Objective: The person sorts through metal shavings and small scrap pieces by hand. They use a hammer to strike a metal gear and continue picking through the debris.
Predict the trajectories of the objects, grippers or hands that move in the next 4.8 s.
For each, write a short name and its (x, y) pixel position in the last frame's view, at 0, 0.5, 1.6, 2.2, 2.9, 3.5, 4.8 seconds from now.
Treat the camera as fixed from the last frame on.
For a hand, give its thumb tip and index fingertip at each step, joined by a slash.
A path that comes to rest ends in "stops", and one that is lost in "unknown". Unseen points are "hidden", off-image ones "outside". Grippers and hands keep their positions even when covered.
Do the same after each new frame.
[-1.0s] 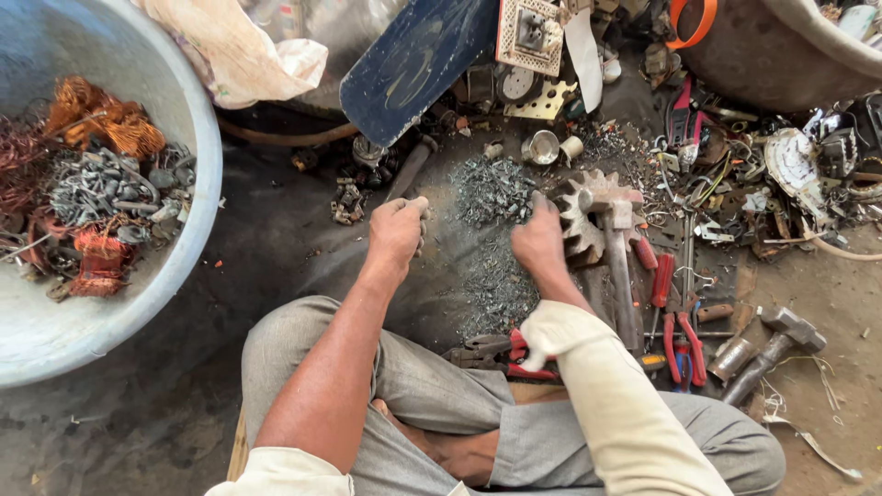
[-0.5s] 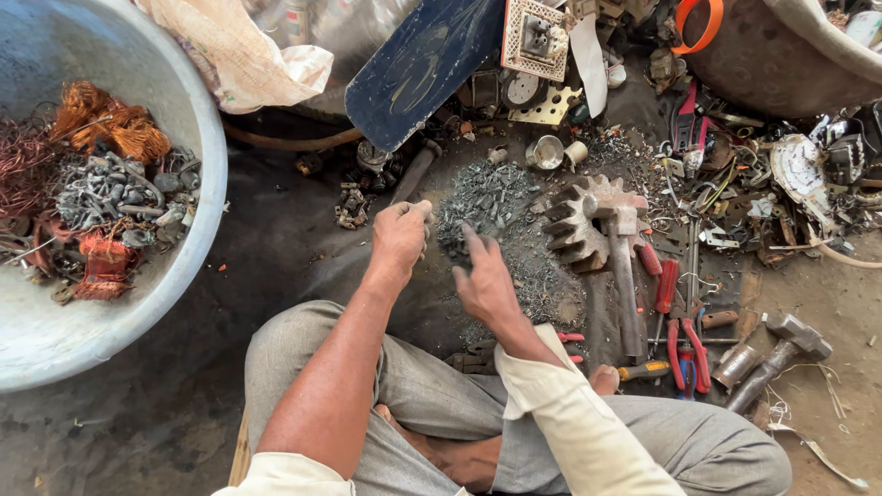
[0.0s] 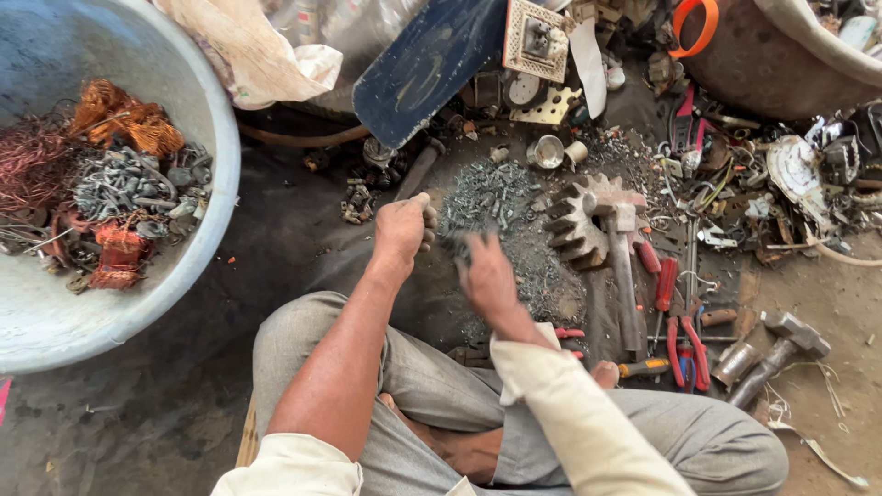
left hand: (424, 195)/(432, 217) (422, 194)/(430, 215) (429, 198)/(435, 218) (432, 199)/(438, 220) (437, 227)/(445, 219) (433, 196)/(439, 220) (436, 198)/(445, 228)
right hand: (459, 261)/(468, 232) (476, 270)/(480, 262) (487, 250)/(499, 255) (516, 232)/(505, 230) (543, 208)/(544, 214) (483, 244)/(483, 241) (495, 233)/(497, 231)

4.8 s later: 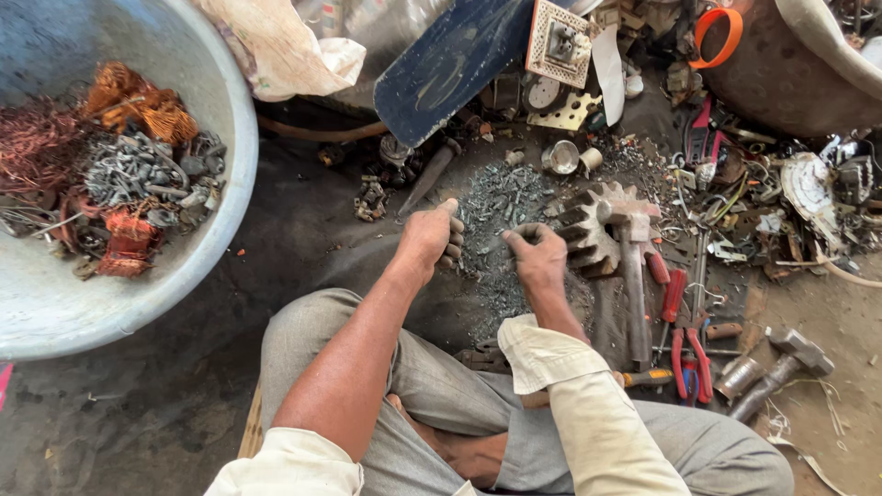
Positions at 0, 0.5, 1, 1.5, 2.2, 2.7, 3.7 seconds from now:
right hand: (507, 236)/(508, 234) (501, 243)/(496, 240) (486, 260)/(491, 259) (472, 282)/(486, 268) (520, 261)/(514, 254) (511, 259)/(508, 250) (513, 254)/(516, 252)

